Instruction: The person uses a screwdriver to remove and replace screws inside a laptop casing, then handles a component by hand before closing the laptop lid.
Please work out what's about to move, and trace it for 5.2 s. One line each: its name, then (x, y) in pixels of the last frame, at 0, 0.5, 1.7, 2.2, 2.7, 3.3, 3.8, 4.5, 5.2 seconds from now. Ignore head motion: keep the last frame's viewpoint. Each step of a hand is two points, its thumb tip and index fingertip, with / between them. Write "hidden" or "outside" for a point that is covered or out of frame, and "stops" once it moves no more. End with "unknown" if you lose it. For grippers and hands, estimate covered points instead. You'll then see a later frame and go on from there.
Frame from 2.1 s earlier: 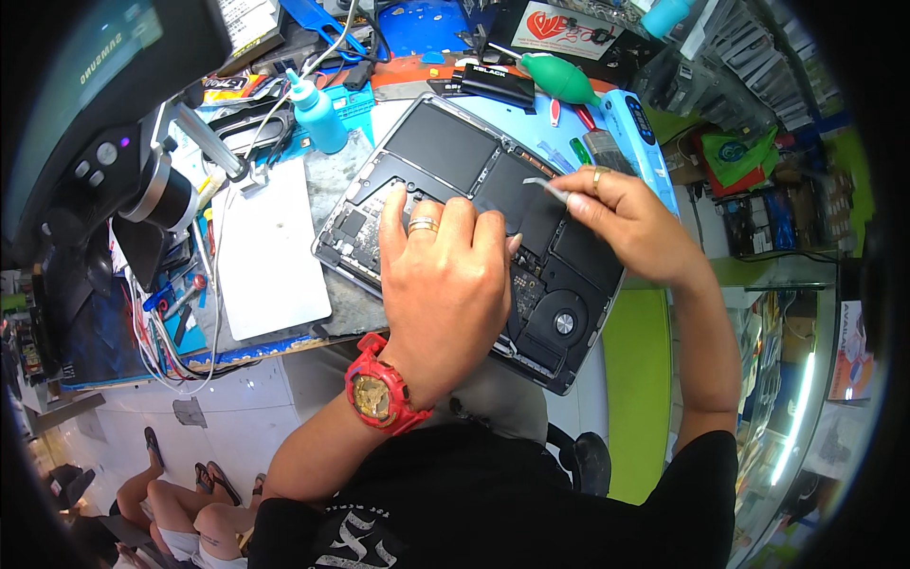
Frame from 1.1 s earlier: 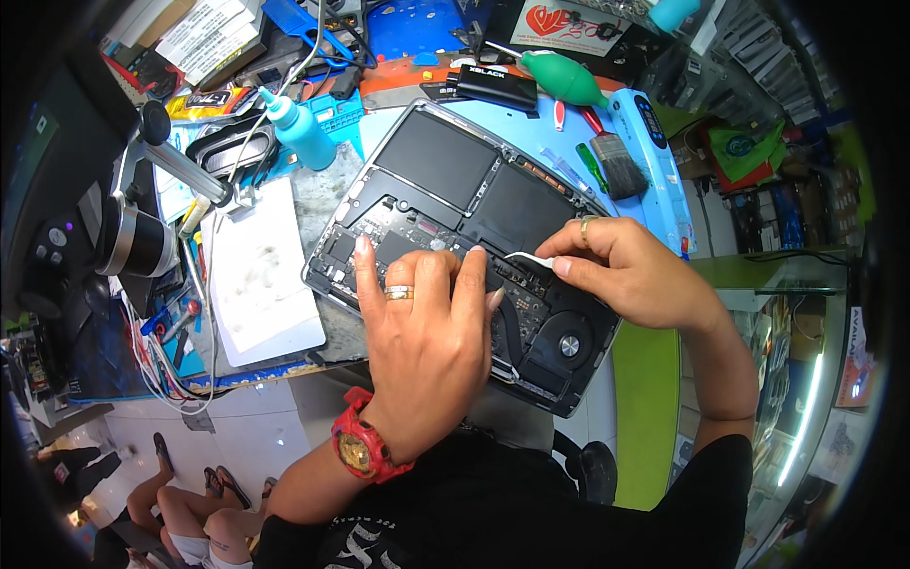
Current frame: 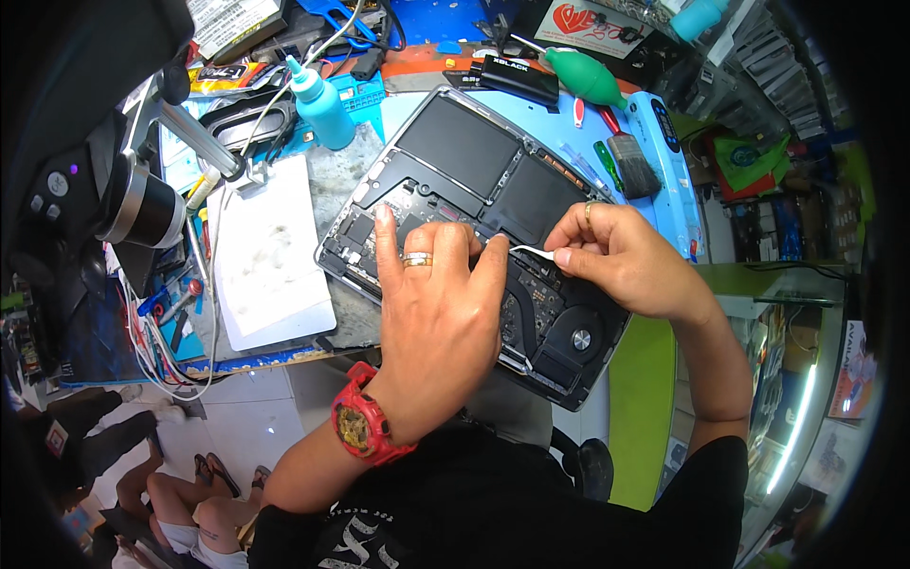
left hand: (481, 279)/(500, 239) (501, 310)/(513, 259) (507, 308)/(512, 258) (499, 308)/(517, 255) stops

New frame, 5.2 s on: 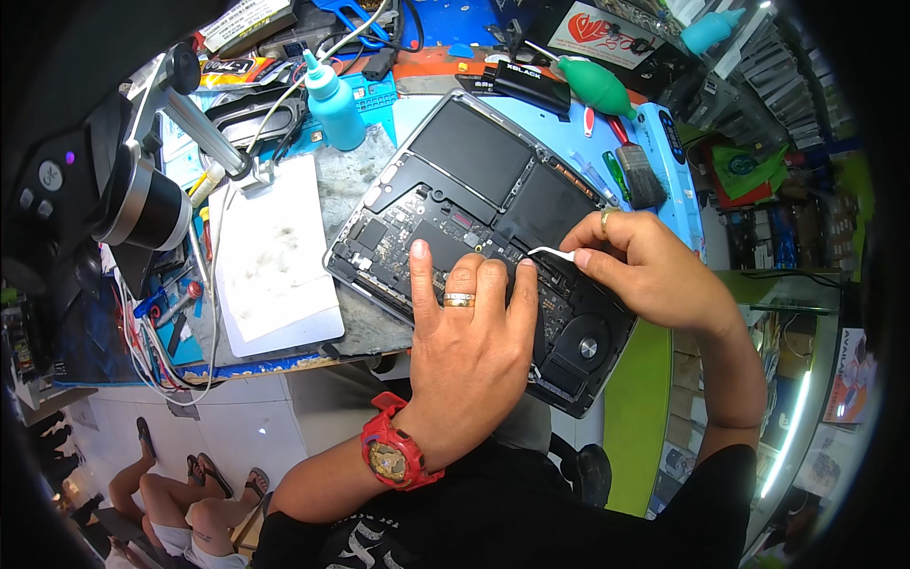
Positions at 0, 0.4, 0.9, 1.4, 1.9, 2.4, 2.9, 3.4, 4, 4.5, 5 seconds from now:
left hand: (507, 313)/(524, 264) (508, 315)/(525, 265) (511, 314)/(526, 266) (513, 312)/(524, 265) (513, 309)/(523, 266) (523, 308)/(522, 266) (524, 307)/(523, 265) unknown

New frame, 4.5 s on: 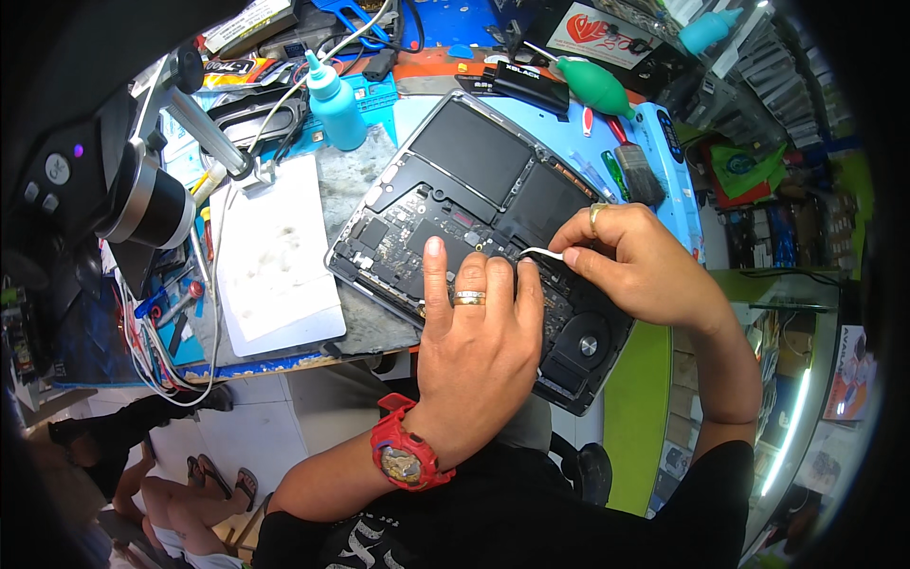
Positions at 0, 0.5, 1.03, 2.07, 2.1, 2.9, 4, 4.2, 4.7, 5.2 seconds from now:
gray laptop with bottom cover removed: (492, 243) (492, 243) (492, 243) (492, 243) (492, 243) (492, 243) (478, 228) (480, 230) (506, 338) (428, 492)
curved metal tweezers: (555, 255) (551, 255) (550, 252) (551, 254) (551, 254) (653, 186) (631, 176) (631, 176) hidden hidden
left hand: (522, 307)/(519, 263) (521, 308)/(518, 264) (523, 303)/(520, 264) (524, 305)/(521, 263) (524, 304)/(521, 263) (493, 330)/(510, 285) (415, 106)/(378, 119) (410, 111)/(379, 126) (378, 303)/(374, 300) (251, 551)/(264, 521)
right hand: (571, 256)/(560, 252) (562, 256)/(552, 255) (563, 253)/(552, 254) (565, 254)/(554, 253) (565, 254)/(554, 253) (661, 199)/(655, 184) (618, 296)/(603, 310) (628, 305)/(615, 322) (656, 378)/(641, 370) (604, 484)/(588, 467)

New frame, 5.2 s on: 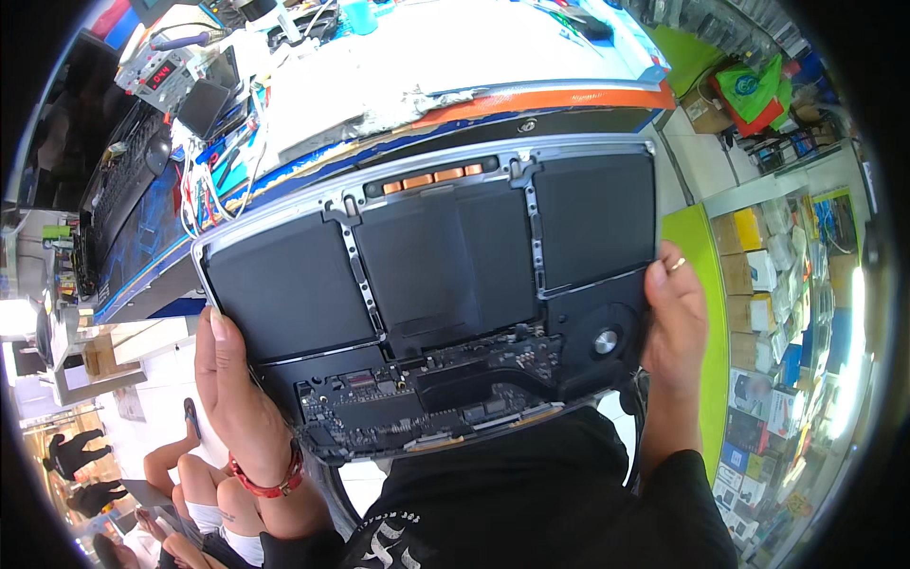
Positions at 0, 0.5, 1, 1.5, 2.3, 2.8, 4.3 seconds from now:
gray laptop with bottom cover removed: (448, 320) (450, 312) (470, 319) (455, 333) (437, 342) (439, 341) (466, 344)
left hand: (214, 308)/(245, 283) (324, 333)/(336, 323) (336, 320)/(342, 326) (348, 320)/(355, 313) (347, 345)/(326, 306) (352, 354)/(309, 309) (342, 431)/(361, 422)
right hand: (648, 258)/(622, 240) (552, 300)/(542, 286) (586, 297)/(581, 290) (538, 302)/(531, 303) (492, 328)/(492, 330) (496, 313)/(491, 313) (551, 328)/(523, 315)

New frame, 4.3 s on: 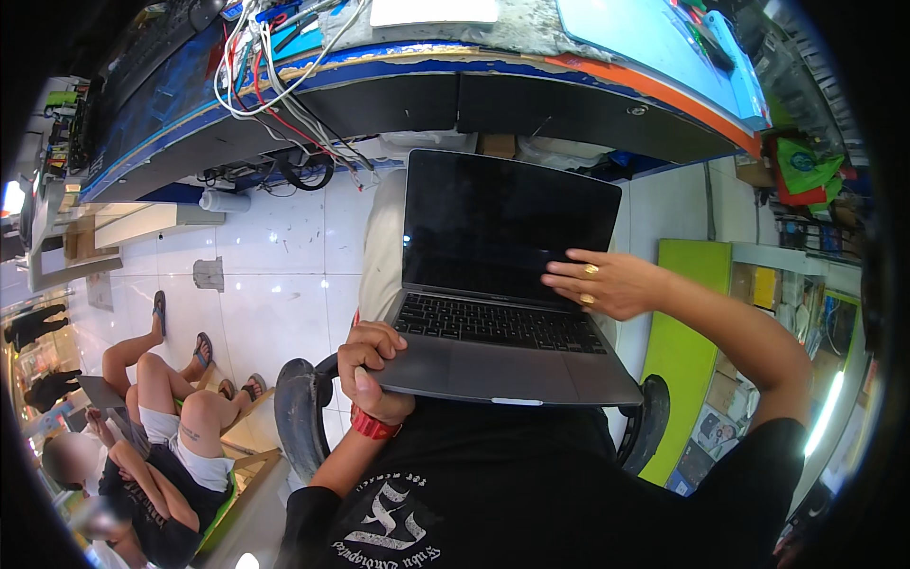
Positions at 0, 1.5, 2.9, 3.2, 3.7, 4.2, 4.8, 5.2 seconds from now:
gray laptop with bottom cover removed: (500, 302) (508, 298) (514, 273) (511, 282) (507, 295) (515, 278) stops
left hand: (359, 372)/(378, 364) (345, 364)/(361, 356) (362, 217)/(389, 240) (357, 246)/(387, 270) (357, 306)/(388, 314) (362, 231)/(386, 256) (363, 222)/(388, 248) (364, 216)/(388, 244)
right hand: (582, 309)/(558, 287) (588, 324)/(579, 313) (577, 311)/(580, 290) (575, 315)/(579, 298) (583, 323)/(582, 308) (572, 314)/(577, 290) (575, 312)/(572, 283) (575, 312)/(573, 282)

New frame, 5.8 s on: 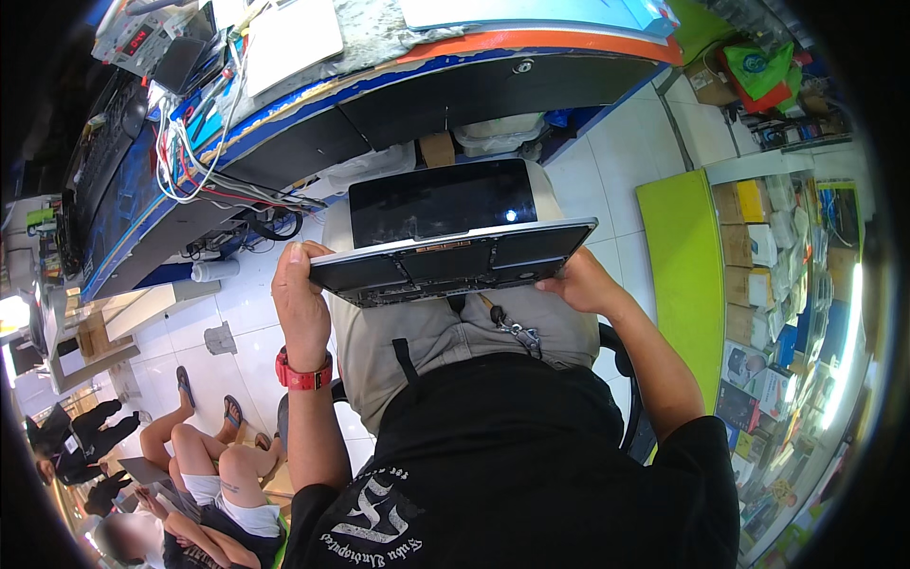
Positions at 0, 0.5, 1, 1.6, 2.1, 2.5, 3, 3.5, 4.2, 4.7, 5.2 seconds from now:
gray laptop with bottom cover removed: (452, 262) (451, 261) (450, 260) (448, 251) (448, 253) (451, 262) (450, 286) (448, 255) (444, 246) stops
left hand: (291, 245)/(324, 263) (291, 243)/(325, 261) (291, 242)/(328, 255) (296, 220)/(330, 234) (297, 224)/(331, 237) (299, 252)/(326, 258) (303, 318)/(335, 325) (297, 227)/(324, 239) (298, 202)/(326, 209) stops
right hand: (541, 285)/(528, 257) (539, 287)/(528, 259) (533, 287)/(525, 258) (535, 286)/(529, 261) (536, 285)/(529, 261) (535, 286)/(528, 261) (539, 291)/(536, 285) (537, 288)/(529, 258) stops

